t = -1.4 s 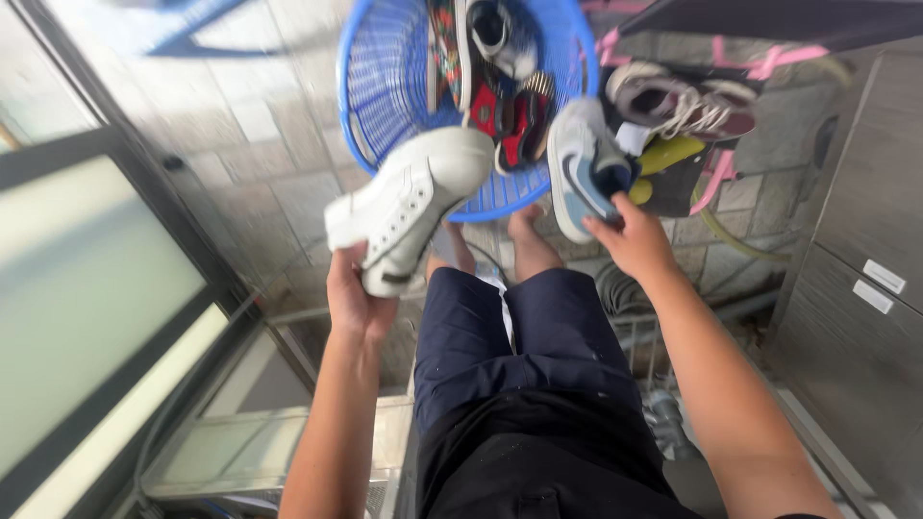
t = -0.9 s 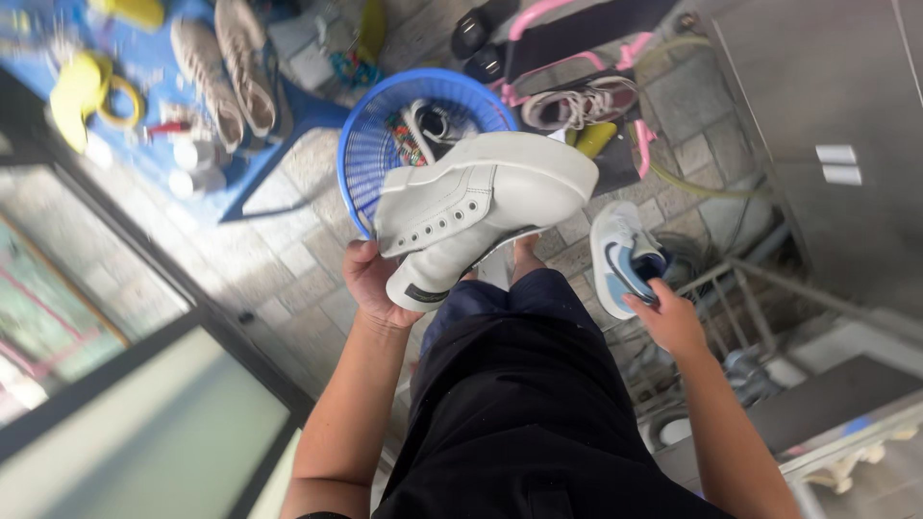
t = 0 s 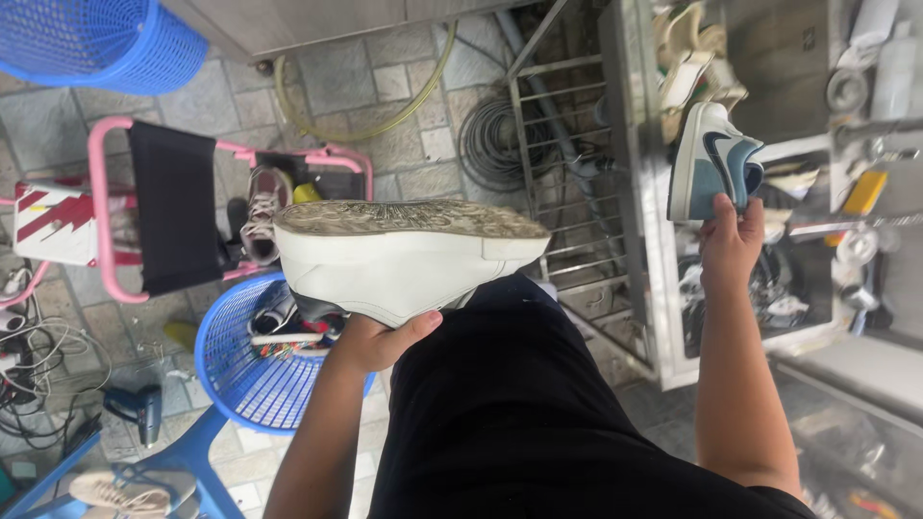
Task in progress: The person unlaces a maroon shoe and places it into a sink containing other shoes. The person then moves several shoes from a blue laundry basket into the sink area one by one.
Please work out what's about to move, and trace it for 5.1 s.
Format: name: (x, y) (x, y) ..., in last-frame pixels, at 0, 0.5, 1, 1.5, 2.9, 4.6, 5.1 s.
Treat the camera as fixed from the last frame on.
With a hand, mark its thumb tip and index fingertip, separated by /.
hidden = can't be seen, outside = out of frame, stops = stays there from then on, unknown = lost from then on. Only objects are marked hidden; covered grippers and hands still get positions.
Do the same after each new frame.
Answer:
white sneaker with black heel: (404, 259) (547, 112) (712, 51) (651, 85) hidden hidden hidden
blue and white Nike sneaker: (714, 166) (763, 45) (771, 46) (771, 46) (771, 46) hidden hidden
red sneaker with studded toe: (330, 320) (330, 320) (330, 320) (330, 320) (330, 320) hidden (316, 387)
left hand: (431, 320)/(435, 287) (577, 166)/(555, 169) (706, 70)/(685, 81) (681, 82)/(670, 89) (388, 386)/(390, 384) unknown
right hand: (718, 195)/(723, 199) (776, 100)/(803, 81) (686, 246)/(687, 254) (695, 322)/(693, 326) (548, 254)/(556, 260) (292, 315)/(293, 312) unknown

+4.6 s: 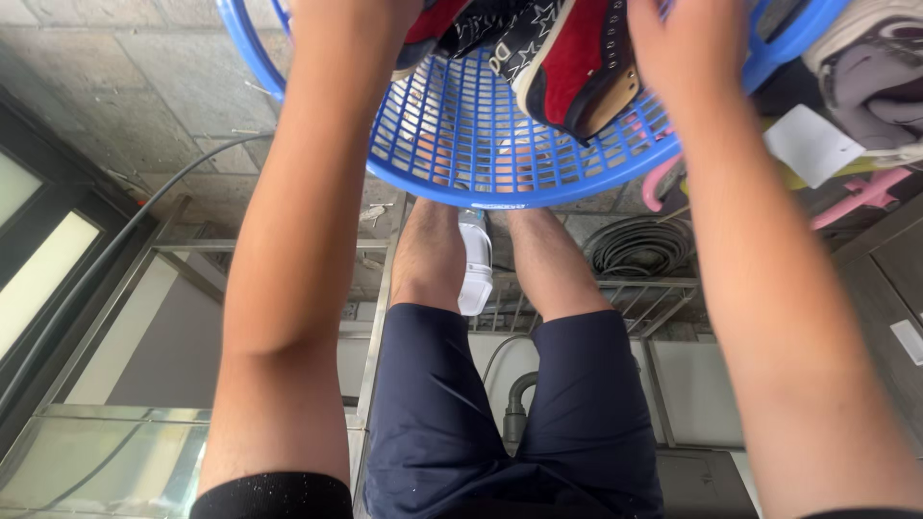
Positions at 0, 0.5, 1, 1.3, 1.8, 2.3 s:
black sneaker with white stars: (498, 32) (498, 32) outside (481, 4) (435, 17) (502, 314)
black and white low-top sneaker: hidden hidden hidden outside (718, 108) outside
red sneaker with studded toe: hidden (383, 6) outside stops

